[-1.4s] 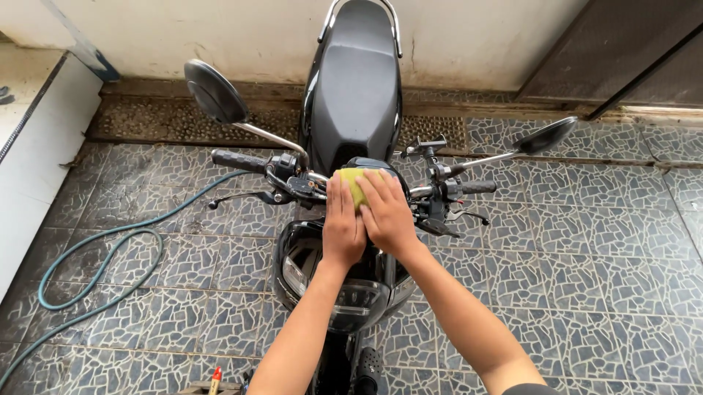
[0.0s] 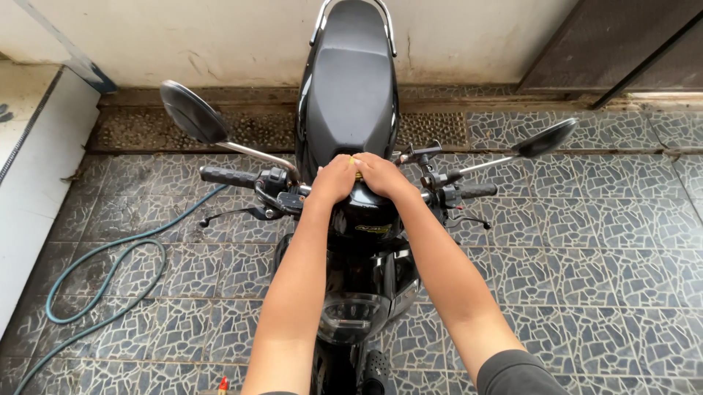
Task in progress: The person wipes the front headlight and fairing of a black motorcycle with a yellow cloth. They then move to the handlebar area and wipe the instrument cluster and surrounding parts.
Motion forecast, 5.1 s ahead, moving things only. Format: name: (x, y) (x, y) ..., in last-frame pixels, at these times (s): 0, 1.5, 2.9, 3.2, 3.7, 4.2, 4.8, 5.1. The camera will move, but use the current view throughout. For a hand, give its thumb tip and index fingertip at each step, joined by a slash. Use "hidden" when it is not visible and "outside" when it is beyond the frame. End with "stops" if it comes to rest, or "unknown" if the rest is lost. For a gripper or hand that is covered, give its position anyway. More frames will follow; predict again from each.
yellow cloth: (355, 168) (363, 202) (366, 198) (366, 215) (368, 209) (383, 222) (384, 215) (383, 225)
left hand: (356, 160)/(355, 163) (364, 228)/(359, 200) (374, 203)/(365, 177) (392, 230)/(381, 205) (369, 225)/(377, 203) (353, 216)/(357, 191) (356, 221)/(364, 204) (355, 220)/(363, 204)
right hand: (355, 161)/(353, 156) (370, 225)/(367, 194) (406, 215)/(391, 192) (416, 211)/(398, 184) (372, 224)/(380, 197) (394, 227)/(402, 204) (375, 221)/(396, 197) (372, 229)/(396, 208)

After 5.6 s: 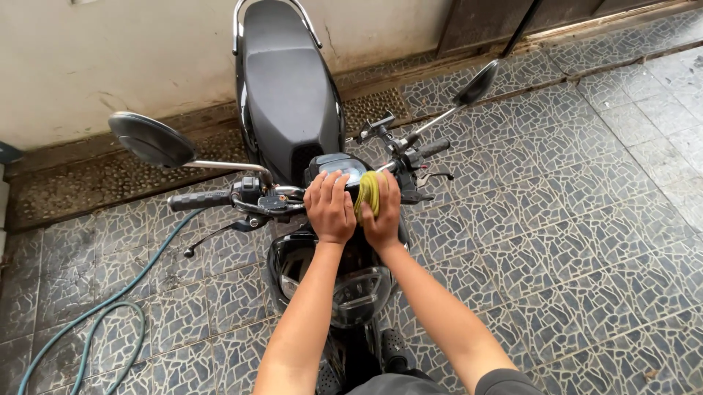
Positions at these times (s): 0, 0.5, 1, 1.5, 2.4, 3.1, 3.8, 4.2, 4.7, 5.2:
yellow cloth: (369, 193) (369, 196) (360, 192) (355, 191) (340, 190) (345, 171) (341, 160) stops
left hand: (346, 191)/(348, 175) (347, 193)/(348, 175) (356, 194)/(340, 166) (358, 208)/(356, 180) (356, 202)/(344, 176) (343, 164)/(336, 155) (342, 154)/(330, 153) (344, 163)/(332, 153) (343, 164)/(330, 152) (339, 158)/(329, 156)
right hand: (362, 201)/(378, 175) (360, 207)/(377, 178) (364, 219)/(365, 178) (366, 211)/(368, 179) (377, 186)/(363, 150) (363, 165)/(356, 154) (361, 165)/(352, 155) (365, 166)/(356, 155) stops

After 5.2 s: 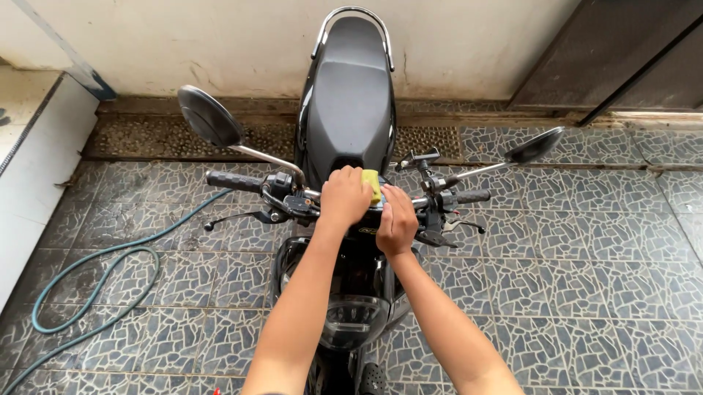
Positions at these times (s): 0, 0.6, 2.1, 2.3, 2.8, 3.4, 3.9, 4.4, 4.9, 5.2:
yellow cloth: (367, 184) (370, 184) (363, 218) (371, 204) (360, 225) (358, 229) (376, 184) (371, 183) (372, 185) (371, 172)
left hand: (368, 183)/(360, 178) (371, 181)/(364, 168) (376, 238)/(363, 210) (368, 211)/(367, 184) (365, 245)/(364, 219) (385, 245)/(369, 221) (384, 183)/(372, 167) (376, 181)/(364, 172) (373, 186)/(361, 172) (373, 169)/(362, 171)
right hand: (387, 203)/(382, 187) (391, 200)/(384, 186) (399, 201)/(387, 186) (399, 199)/(386, 186) (400, 202)/(384, 188) (399, 201)/(385, 188) (396, 199)/(386, 186) (399, 198)/(387, 185) stops

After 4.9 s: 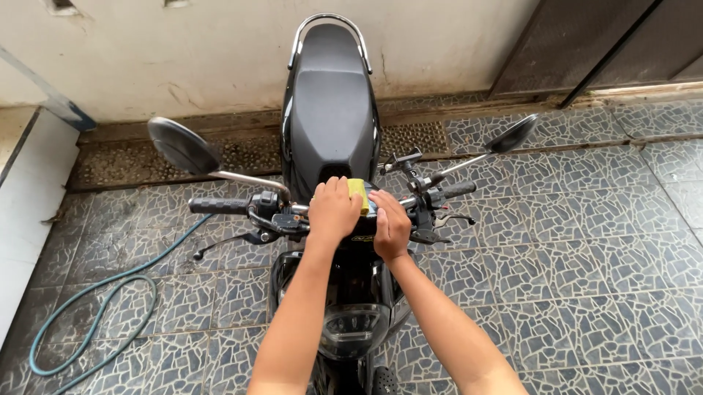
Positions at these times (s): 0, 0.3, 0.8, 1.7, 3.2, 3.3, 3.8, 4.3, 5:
left hand: (355, 195)/(341, 181) (354, 177)/(344, 179) (360, 206)/(349, 184) (361, 191)/(352, 178) (382, 212)/(375, 188) (370, 208)/(371, 183) (341, 192)/(338, 177) (338, 200)/(341, 185) (338, 202)/(338, 185)
right hand: (382, 207)/(369, 195) (383, 206)/(370, 194) (384, 209)/(372, 195) (383, 208)/(369, 196) (385, 209)/(390, 181) (367, 208)/(373, 182) (352, 191)/(355, 174) (357, 188)/(356, 175) (351, 183)/(348, 174)

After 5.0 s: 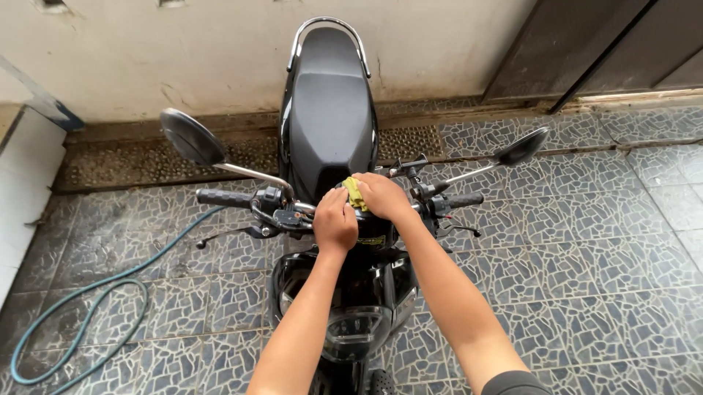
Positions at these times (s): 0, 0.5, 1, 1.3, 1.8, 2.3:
yellow cloth: (356, 193) (358, 198) (361, 215) (360, 201) (368, 213) (370, 235)
left hand: (348, 204)/(347, 187) (350, 206)/(349, 188) (347, 206)/(350, 189) (349, 204)/(351, 187) (352, 208)/(357, 195) (351, 208)/(358, 196)
right hand: (359, 185)/(355, 176) (360, 190)/(357, 179) (362, 212)/(364, 192) (362, 199)/(364, 183) (374, 210)/(372, 192) (371, 245)/(378, 218)

